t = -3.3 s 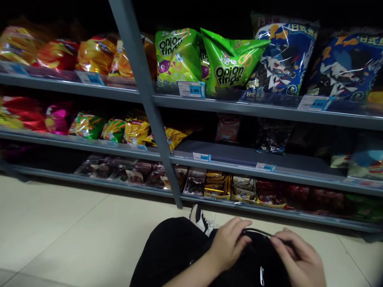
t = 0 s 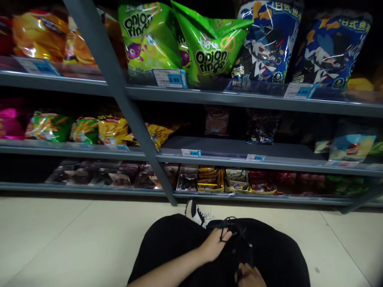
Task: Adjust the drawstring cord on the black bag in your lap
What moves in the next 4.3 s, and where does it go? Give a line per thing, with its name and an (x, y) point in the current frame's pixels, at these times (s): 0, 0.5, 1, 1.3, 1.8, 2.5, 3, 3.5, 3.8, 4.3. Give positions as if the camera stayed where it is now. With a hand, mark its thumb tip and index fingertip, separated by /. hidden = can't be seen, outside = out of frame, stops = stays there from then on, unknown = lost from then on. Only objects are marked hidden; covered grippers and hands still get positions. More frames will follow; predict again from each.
black bag: (233, 254) (233, 250) (233, 250) (234, 251) (228, 250) (223, 254) (219, 262) (218, 262) (226, 255) (228, 254)
left hand: (234, 232)/(227, 244) (227, 240)/(226, 227) (227, 262)/(227, 256) (220, 254)/(223, 250) (219, 261)/(220, 255) (218, 279)/(220, 249) outside/(196, 272) outside (219, 259)/(223, 254) (238, 282)/(244, 271)

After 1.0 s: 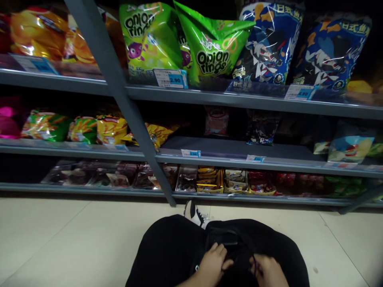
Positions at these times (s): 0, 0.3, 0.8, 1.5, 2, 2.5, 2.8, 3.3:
black bag: (232, 251) (233, 253) (227, 251) (222, 256) (218, 263) (218, 264) (225, 256) (227, 256)
left hand: (227, 264)/(227, 257) (219, 255)/(222, 252) (218, 263)/(219, 256) (218, 281)/(219, 250) outside/(195, 274) outside (218, 261)/(222, 255) (237, 284)/(243, 273)
right hand: (256, 264)/(246, 261) (252, 241)/(245, 242) (240, 230)/(234, 228) outside/(220, 261) (227, 272)/(225, 269) (219, 266)/(217, 267) (223, 278)/(218, 272) (253, 269)/(259, 276)

